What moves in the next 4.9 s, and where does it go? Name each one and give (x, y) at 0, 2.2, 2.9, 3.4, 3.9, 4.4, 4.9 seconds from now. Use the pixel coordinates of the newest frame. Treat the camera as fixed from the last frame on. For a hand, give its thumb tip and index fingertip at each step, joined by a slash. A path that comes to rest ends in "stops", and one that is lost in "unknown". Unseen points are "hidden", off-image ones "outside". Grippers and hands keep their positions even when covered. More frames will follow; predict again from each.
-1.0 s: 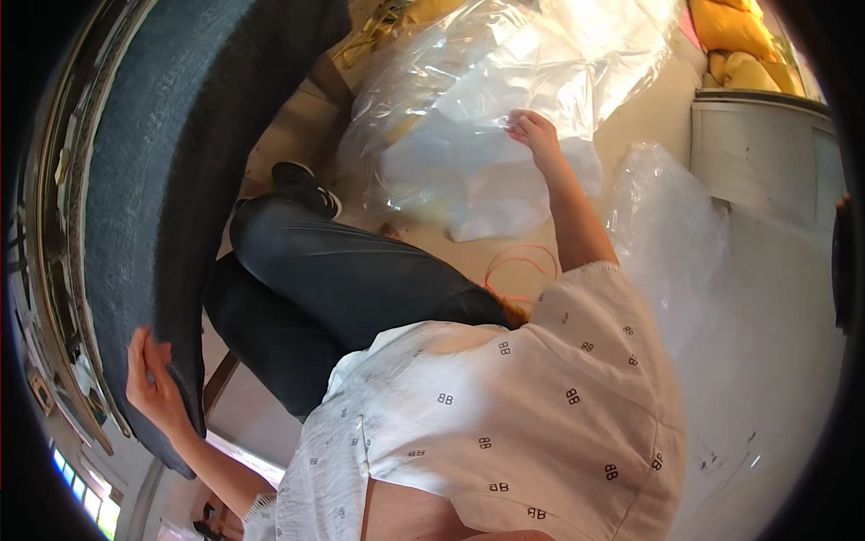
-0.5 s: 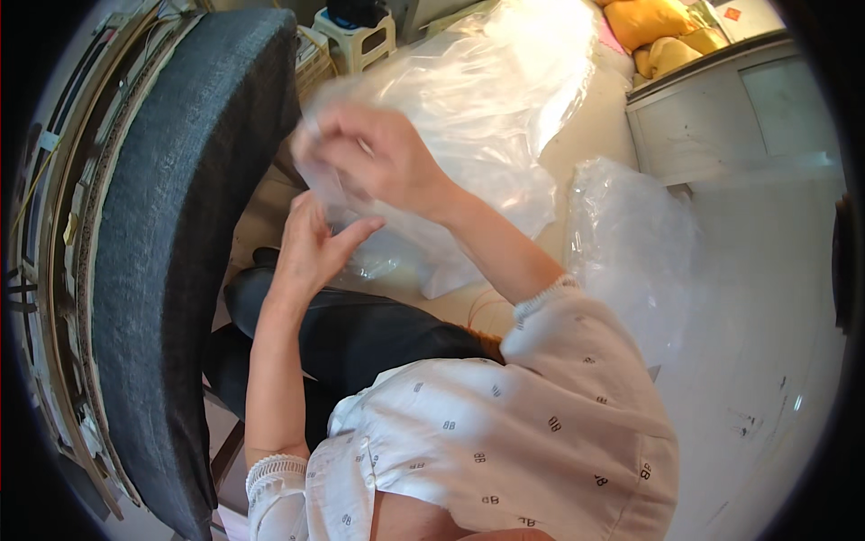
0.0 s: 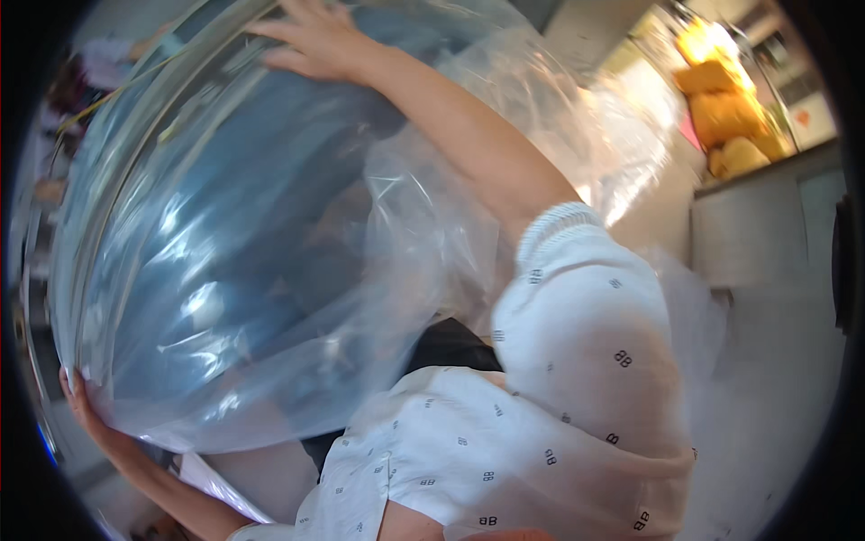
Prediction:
large clear plastic sheet: (318, 243) (304, 266) (278, 295) (231, 323) (257, 231) (248, 235) (202, 497)
clear plastic sheet: hidden hidden (240, 523) (240, 523) (254, 532) (253, 530) outside
left hand: (76, 386)/(75, 367) (132, 414)/(123, 401) (135, 387)/(127, 406) (126, 408)/(119, 419) (207, 466)/(213, 472) (235, 507)/(232, 507) outside/(257, 540)
right hand: (273, 46)/(269, 11) outside (381, 7)/(387, 3) (309, 61)/(304, 45) (314, 50)/(313, 36) (277, 36)/(279, 17) (180, 508)/(175, 507)

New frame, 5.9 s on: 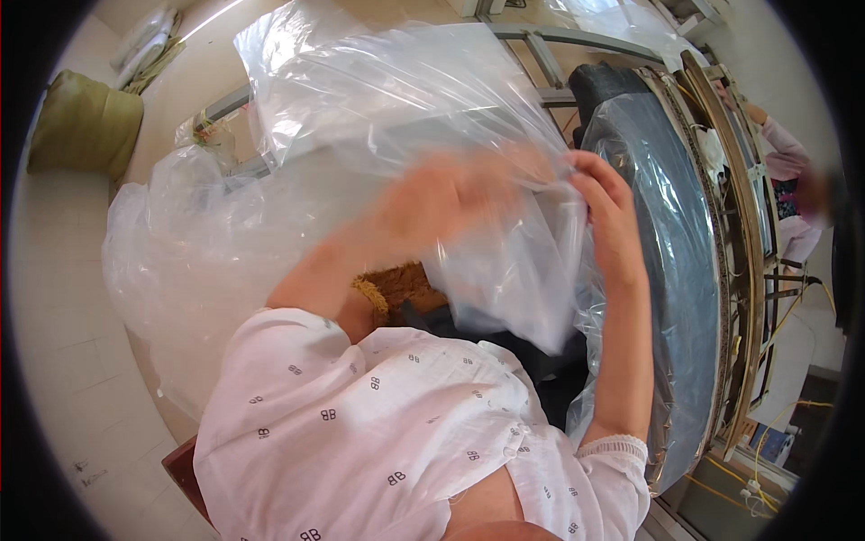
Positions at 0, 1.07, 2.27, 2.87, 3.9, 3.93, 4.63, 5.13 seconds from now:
clear plastic sheet: (466, 189) (631, 439) (680, 450) (669, 376) (679, 299) (678, 300) (620, 282) (623, 291)
left hand: (500, 225)/(529, 207) (740, 316)/(756, 308) (641, 248)/(655, 243) (667, 124)/(645, 109) (650, 112)/(643, 104) (645, 107)/(637, 99) (643, 87)/(639, 82) (647, 76)/(646, 75)
right hand: (566, 182)/(553, 165) outside (685, 483)/(688, 481) (698, 415)/(690, 426) (680, 423)/(679, 429) (677, 423)/(676, 427) (565, 501)/(564, 497) (548, 511)/(545, 508)

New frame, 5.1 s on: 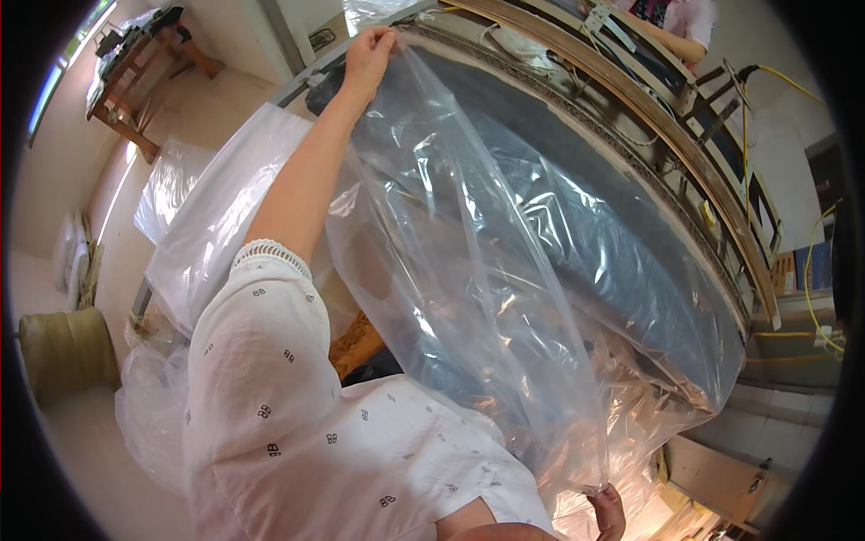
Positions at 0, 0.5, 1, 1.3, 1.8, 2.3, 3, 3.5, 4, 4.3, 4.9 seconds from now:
large clear plastic sheet: (635, 298) (635, 298) (635, 298) (680, 447) (623, 374) (612, 365) (602, 361) (574, 342) (626, 418) (531, 369) (528, 412)
clear plastic sheet: (466, 284) (559, 319) (554, 301) (554, 307) (561, 287) (574, 270) (593, 275) (581, 284) hidden hidden hidden
left hand: (394, 34)/(396, 32) (339, 29)/(332, 25) (208, 54)/(207, 51) (203, 87)/(207, 84) (372, 23)/(367, 23) (382, 19)/(379, 17) (330, 8)/(336, 13) (294, 0)/outside (720, 340)/(712, 336) (169, 44)/(187, 33) (384, 20)/(382, 18)
right hand: (596, 493)/(594, 491) (746, 408)/(744, 411) (714, 315)/(716, 314) (729, 309)/(730, 307) (746, 334)/(746, 332) (745, 307)/(745, 312) (759, 318)/(752, 317) (748, 357)/(740, 361) (742, 424)/(731, 421) (641, 397)/(640, 394) (555, 521)/(555, 524)

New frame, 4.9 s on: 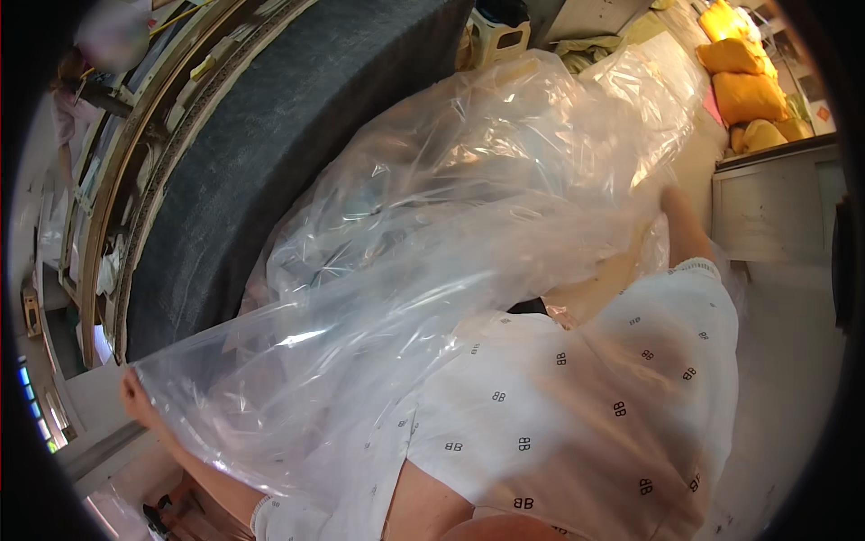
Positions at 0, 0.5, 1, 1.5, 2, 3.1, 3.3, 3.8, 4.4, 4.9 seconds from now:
large clear plastic sheet: (446, 243) (393, 160) (337, 220) (247, 333) (271, 301) (387, 276) (373, 225) (369, 256) (370, 208) (384, 219)
left hand: (130, 374)/(130, 372) (156, 393)/(159, 399) (171, 425)/(181, 431) (142, 374)/(146, 373) (147, 362)/(150, 366) (145, 351)/(147, 351) (146, 342)/(147, 343) (146, 344)/(147, 346) (149, 357)/(150, 362) (153, 379)/(154, 383)

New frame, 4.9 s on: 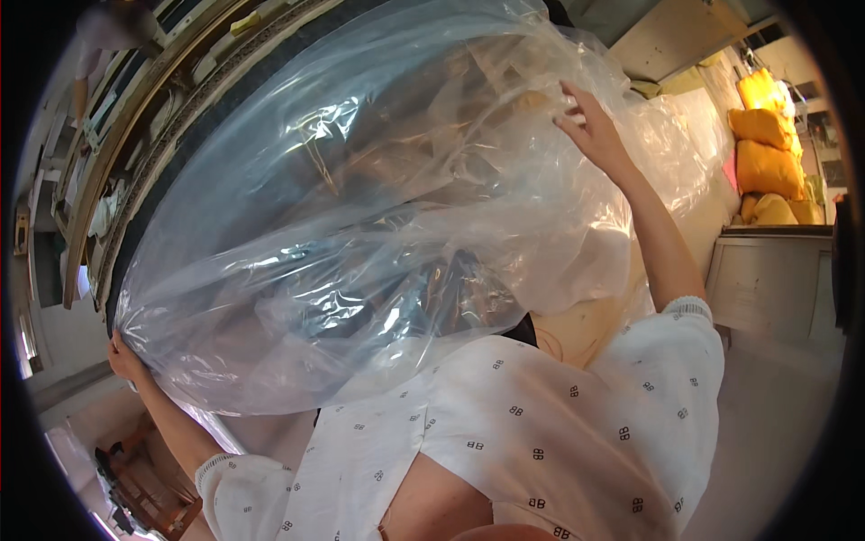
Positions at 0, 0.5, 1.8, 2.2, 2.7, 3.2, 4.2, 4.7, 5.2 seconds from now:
large clear plastic sheet: (385, 216) (382, 196) (306, 197) (319, 173) (316, 167) (308, 176) (381, 172) (380, 208) (392, 265)
left hand: (114, 331)/(115, 336) (115, 337)/(117, 339) (98, 344)/(99, 340) (98, 308)/(99, 305) (97, 314)/(99, 315) (96, 322)/(100, 321) (358, 24)/(357, 30) (135, 395)/(134, 392) (117, 381)/(116, 379)
right hand: (559, 123)/(564, 88) (516, 13)/(515, 3) outside outside outside outside outside (420, 42)/(416, 40) (651, 217)/(653, 214)

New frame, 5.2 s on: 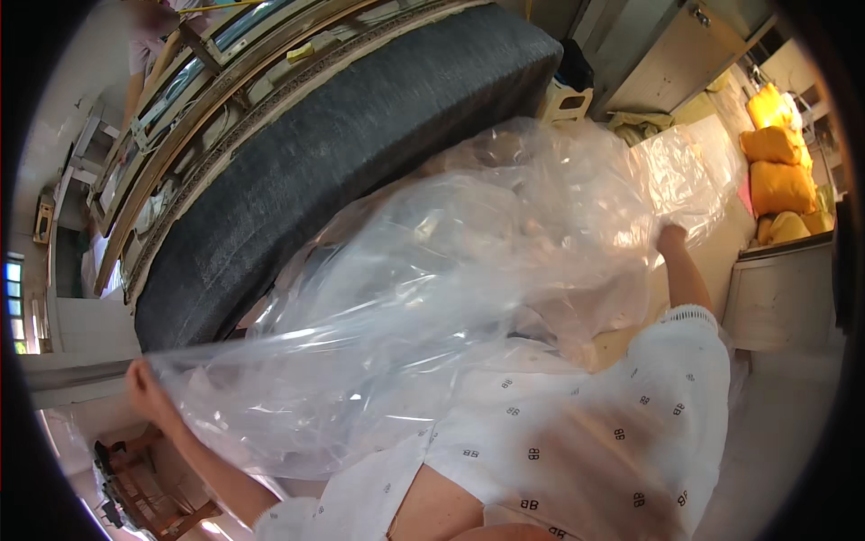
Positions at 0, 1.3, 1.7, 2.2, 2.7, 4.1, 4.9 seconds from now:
large clear plastic sheet: (432, 277) (346, 276) (338, 282) (369, 279) (377, 249) (354, 254) (328, 234)
left hand: (137, 369)/(135, 368) (153, 292)/(152, 295) (143, 280)/(149, 283) (159, 270)/(156, 268) (151, 316)/(151, 315) (152, 433)/(149, 428) (134, 297)/(134, 298)
right hand: (664, 241)/(666, 238) (526, 18)/(534, 16) (352, 260)/(310, 254) (553, 158)/(534, 171) (491, 154)/(480, 132) (402, 83)/(404, 72) (425, 16)/(428, 15)

